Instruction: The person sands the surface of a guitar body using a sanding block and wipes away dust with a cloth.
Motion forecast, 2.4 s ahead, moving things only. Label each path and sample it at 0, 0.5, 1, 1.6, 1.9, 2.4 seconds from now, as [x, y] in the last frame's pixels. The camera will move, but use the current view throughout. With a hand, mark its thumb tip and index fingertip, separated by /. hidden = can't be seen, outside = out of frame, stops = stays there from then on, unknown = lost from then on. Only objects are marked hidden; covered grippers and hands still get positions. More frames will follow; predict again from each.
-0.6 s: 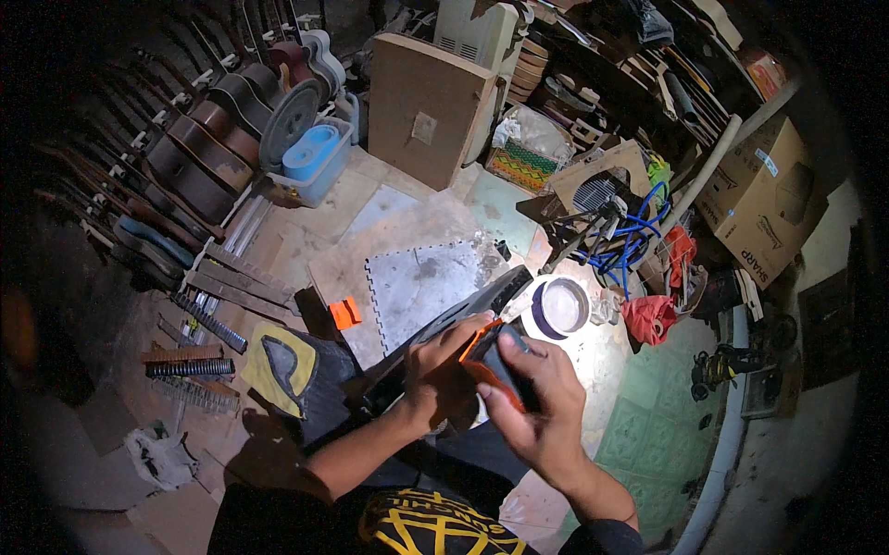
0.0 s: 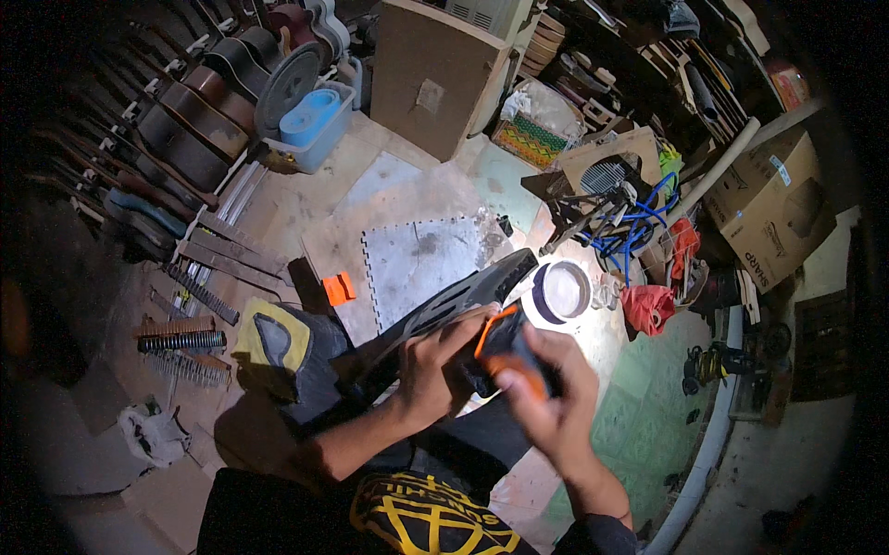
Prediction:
orange and black sanding block: [514, 354] [529, 375] [518, 358] [503, 371] [495, 357] [473, 362]
left hand: [491, 359]/[492, 308] [516, 354]/[511, 302] [520, 348]/[519, 300] [493, 371]/[492, 325] [472, 374]/[466, 334] [448, 378]/[437, 354]
right hand: [507, 368]/[529, 323] [513, 397]/[533, 346] [503, 399]/[517, 350] [501, 379]/[523, 334] [483, 370]/[502, 328] [467, 371]/[482, 335]

